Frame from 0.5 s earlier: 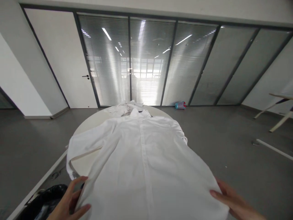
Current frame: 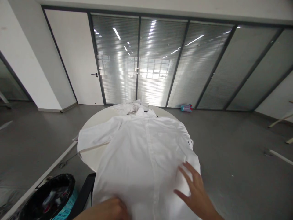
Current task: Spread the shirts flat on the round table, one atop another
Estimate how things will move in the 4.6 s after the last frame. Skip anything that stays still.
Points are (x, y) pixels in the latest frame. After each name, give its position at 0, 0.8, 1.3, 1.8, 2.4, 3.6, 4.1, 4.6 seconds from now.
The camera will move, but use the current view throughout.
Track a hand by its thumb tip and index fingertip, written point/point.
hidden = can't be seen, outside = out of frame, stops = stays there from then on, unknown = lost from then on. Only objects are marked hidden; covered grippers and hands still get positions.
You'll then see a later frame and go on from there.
pale pinkish-white shirt: (130, 108) (130, 108) (134, 104) (134, 92) (137, 134) (136, 147) (140, 146) (134, 147)
left hand: outside (130, 110)/(132, 108) (136, 107)/(137, 106) (124, 83)/(125, 84) (130, 150)/(135, 145) (61, 142)/(63, 136) (134, 144)/(141, 134) (100, 130)/(102, 126)
right hand: (177, 188)/(180, 168) (174, 144)/(170, 138) (172, 147)/(170, 138) (171, 147)/(170, 138) (167, 140)/(165, 138) (192, 149)/(189, 149) (154, 130)/(156, 129) (156, 131)/(156, 131)

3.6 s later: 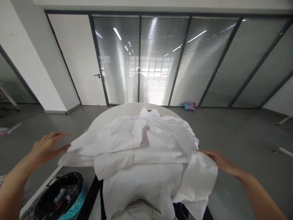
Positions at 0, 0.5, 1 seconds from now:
left hand: (70, 142)/(72, 136) (140, 143)/(146, 133) (105, 130)/(108, 126)
right hand: (198, 147)/(194, 148) (159, 129)/(160, 128) (160, 130)/(160, 130)

